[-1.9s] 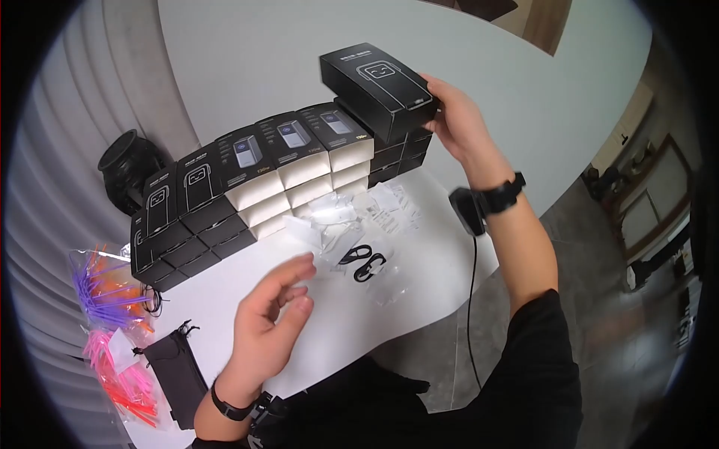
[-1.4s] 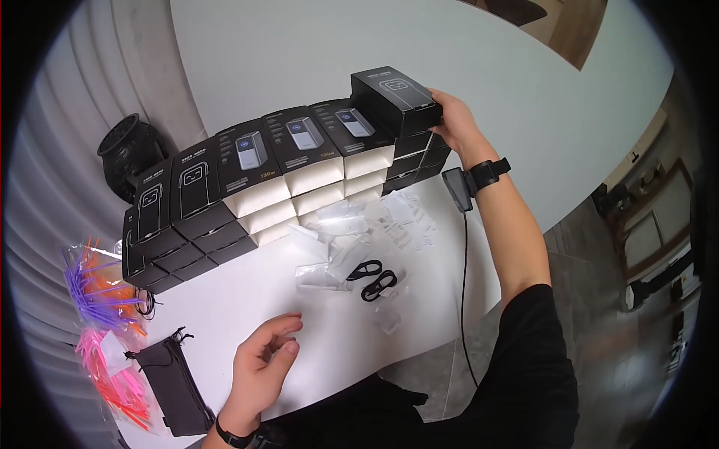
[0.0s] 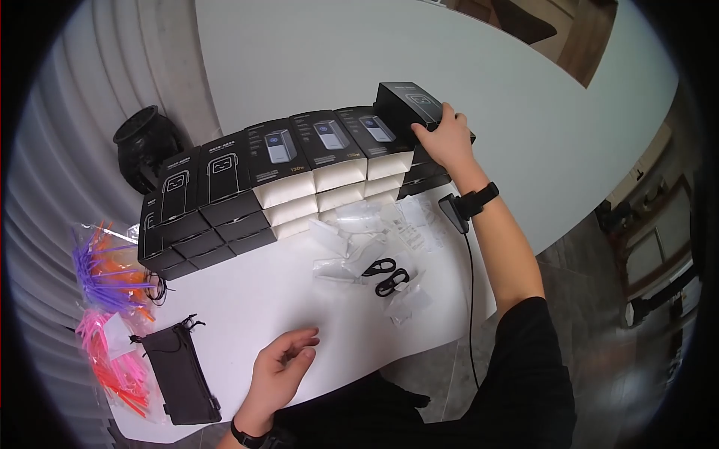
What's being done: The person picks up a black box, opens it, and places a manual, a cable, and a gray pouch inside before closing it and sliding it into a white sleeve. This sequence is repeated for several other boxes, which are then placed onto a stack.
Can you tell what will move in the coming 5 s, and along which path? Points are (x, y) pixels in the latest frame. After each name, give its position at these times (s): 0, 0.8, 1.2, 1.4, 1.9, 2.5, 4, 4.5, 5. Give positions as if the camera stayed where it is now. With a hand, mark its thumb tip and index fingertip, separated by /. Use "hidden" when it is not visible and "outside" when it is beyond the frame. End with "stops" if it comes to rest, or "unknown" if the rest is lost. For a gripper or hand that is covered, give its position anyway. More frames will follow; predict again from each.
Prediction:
black box with smiley drawing: (411, 110) (282, 276) (289, 318) (299, 326) (306, 335) (298, 338) (329, 313) (335, 323) (342, 320)
printed box sleeve with white lining: (376, 135) (376, 135) (376, 135) (377, 134) (372, 115) (325, 137) (380, 177) (395, 192) (396, 196)
left hand: (310, 352)/(314, 334) (285, 300)/(269, 285) (280, 340)/(272, 320) (290, 349)/(280, 327) (299, 362)/(286, 330) (286, 362)/(275, 328) (295, 309)/(303, 271) (298, 313)/(309, 275) (308, 317)/(316, 279)
right hand: (414, 127)/(447, 109) (324, 341)/(333, 282) (409, 155)/(398, 170) (402, 140)/(395, 154) (399, 120)/(398, 127) (355, 158)/(346, 193) (393, 225)/(390, 204) (405, 248)/(406, 217) (410, 241)/(400, 223)

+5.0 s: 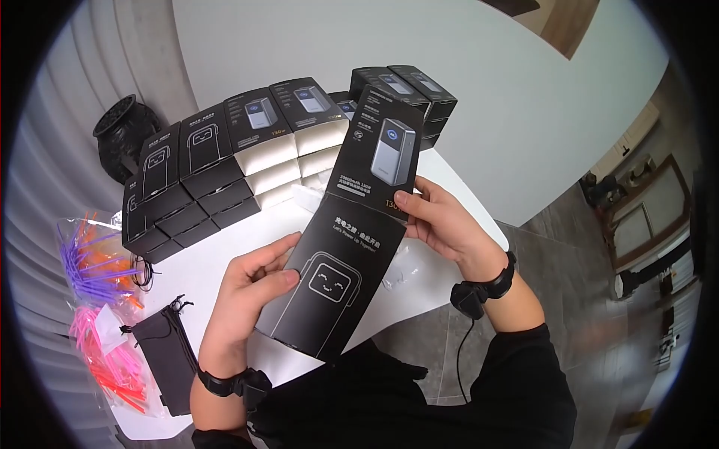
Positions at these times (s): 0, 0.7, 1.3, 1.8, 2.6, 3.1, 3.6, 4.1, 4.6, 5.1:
printed box sleeve with white lining: (380, 150) (351, 197) (324, 240) (392, 70) stops
left hand: (295, 276)/(301, 237) (234, 243)/(265, 233) (223, 267)/(240, 241) (401, 98)/(355, 69) (404, 86)/(378, 70) (410, 94)/(383, 76) (249, 190)/(253, 154) (126, 214)/(124, 206) (139, 201)/(136, 192) (136, 208)/(136, 203)
right hand: (396, 192)/(385, 178) (355, 257)/(355, 229) (336, 307)/(339, 250) (459, 92)/(436, 92) (425, 69)/(420, 79) (446, 59)/(447, 65) (296, 183)/(280, 167) (184, 216)/(192, 189) (176, 217)/(189, 184) (171, 227)/(179, 192)

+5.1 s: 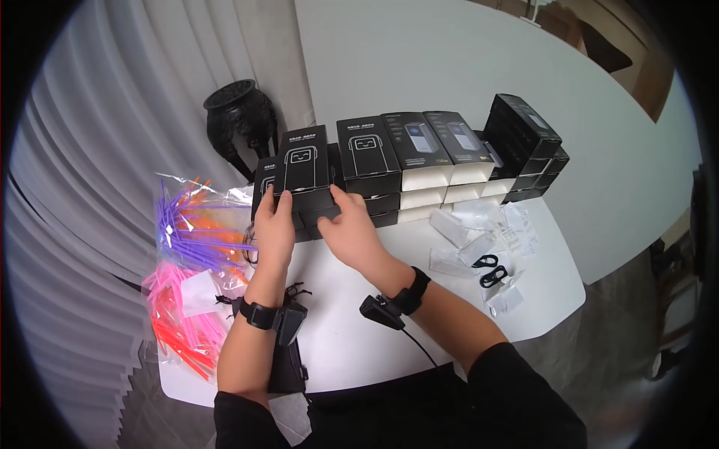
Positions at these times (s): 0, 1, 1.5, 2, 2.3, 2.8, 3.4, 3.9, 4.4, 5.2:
black box with smiley drawing: (307, 168) (386, 309) (389, 313) (394, 317) (389, 308) (391, 313) (388, 313) (385, 308) stops
left hand: (285, 192)/(279, 186) (378, 371)/(367, 348) (381, 377)/(368, 352) (362, 303)/(340, 267) (359, 280)/(347, 255) (396, 344)/(390, 315) (362, 343)/(354, 333) (400, 336)/(395, 311) (519, 247)/(518, 255) (512, 255)/(515, 255)
right hand: (325, 220)/(336, 189) (408, 374)/(425, 337) (418, 370)/(429, 333) (420, 294)/(427, 244) (410, 285)/(395, 270) (419, 311)/(409, 308) (438, 332)/(423, 314) (507, 306)/(505, 288) (511, 243)/(527, 223) (517, 250)/(510, 243)

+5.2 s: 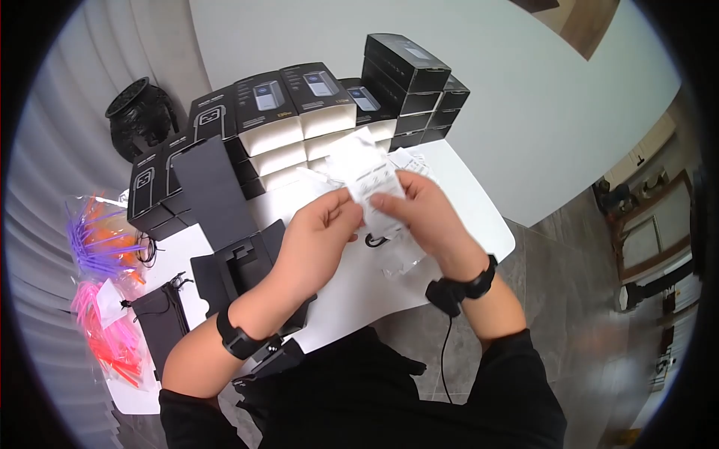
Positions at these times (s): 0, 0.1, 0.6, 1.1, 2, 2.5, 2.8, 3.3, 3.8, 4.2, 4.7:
white folded paper manual: (370, 182) (353, 198) (280, 282) (236, 273) (245, 288) (233, 312) stops
gray drawstring pouch: (161, 331) (161, 331) (161, 331) (161, 331) (161, 331) (161, 331) (168, 340) (172, 339) (150, 330) (237, 296) (246, 297)
left hand: (359, 205)/(371, 205) (342, 234)/(348, 230) (272, 304)/(278, 295) (230, 296)/(226, 286) (269, 336)/(253, 318) (192, 330)/(184, 320) (142, 304)/(139, 295) (145, 302)/(145, 302) (130, 335)/(129, 323) (217, 317)/(217, 308) (222, 314)/(230, 304)
right hand: (372, 198)/(366, 190) (349, 224)/(341, 215) (279, 301)/(274, 279) (244, 270)/(242, 256) (254, 281)/(242, 267) (243, 276)/(235, 269) (188, 322)/(175, 311) (196, 325)/(184, 312) (195, 325)/(164, 322) (284, 317)/(275, 318) (388, 210)/(381, 207)

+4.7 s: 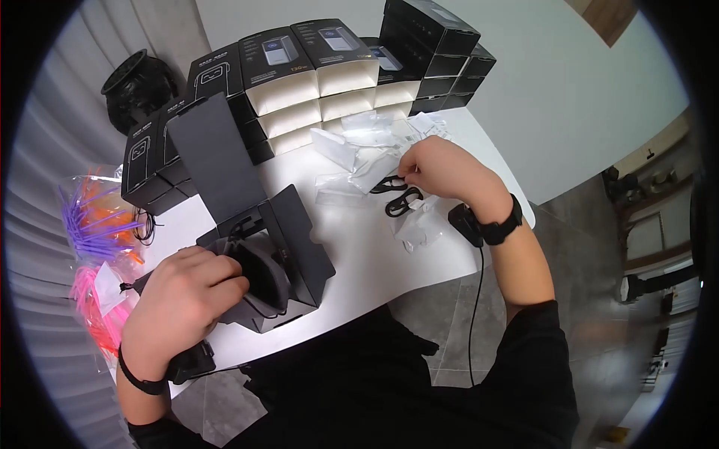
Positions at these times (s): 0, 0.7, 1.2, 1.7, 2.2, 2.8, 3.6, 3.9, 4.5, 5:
gray drawstring pouch: (254, 278) (250, 279) (247, 285) (222, 291) (161, 292) (201, 340) (197, 347) (214, 344) (235, 350) (256, 337)
coiled black cable: (389, 184) (390, 175) (286, 285) hidden hidden hidden hidden hidden hidden hidden
left hand: (227, 300)/(236, 288) (222, 302)/(228, 289) (212, 307)/(221, 290) (194, 317)/(196, 301) (90, 305)/(71, 307) (124, 300)/(157, 293) (215, 382)/(153, 318) (205, 368)/(177, 324) (193, 355)/(195, 326) (215, 333)/(224, 322)
right hand: (414, 177)/(406, 173) (405, 183)/(403, 168) (294, 295)/(286, 279) (231, 287)/(215, 264) (193, 361)/(169, 291) (203, 286)/(181, 289) (213, 365)/(157, 328) (208, 363)/(166, 337) (238, 348)/(235, 319) (247, 313)/(250, 298)

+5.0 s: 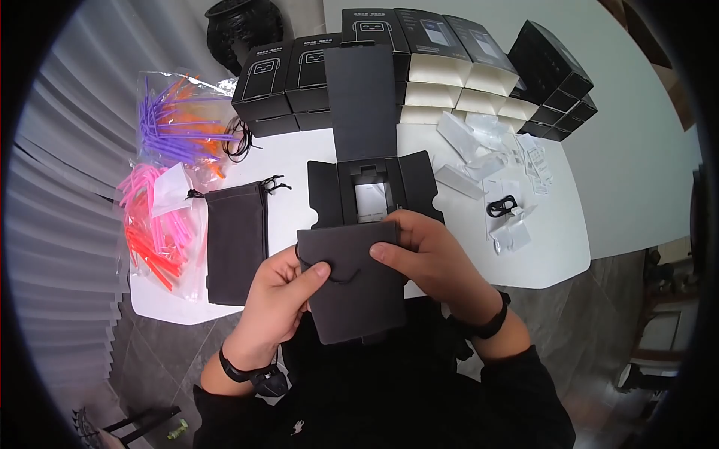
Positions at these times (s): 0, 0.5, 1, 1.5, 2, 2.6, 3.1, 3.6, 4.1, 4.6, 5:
gray drawstring pouch: (354, 281) (354, 257) (356, 257) (349, 257) (372, 266) (366, 251) (371, 248) (381, 206) (370, 221) stops
left hand: (324, 262)/(334, 254) (329, 235)/(342, 223) (331, 243)/(338, 228) (311, 242)/(323, 217) (325, 268)/(338, 233) (349, 274)/(340, 233) (354, 287)/(357, 256) (375, 288)/(381, 252) (376, 289)/(377, 258) (351, 272)/(339, 233) (288, 250)/(316, 210)
right hand: (372, 250)/(373, 238) (380, 226)/(375, 207) (380, 229)/(375, 212) (389, 232)/(371, 201) (414, 240)/(395, 242) (397, 242)/(391, 219) (391, 234)/(382, 211) (384, 190)/(361, 163) (374, 214)/(364, 195) (383, 187)/(379, 164) (453, 208)/(435, 193)

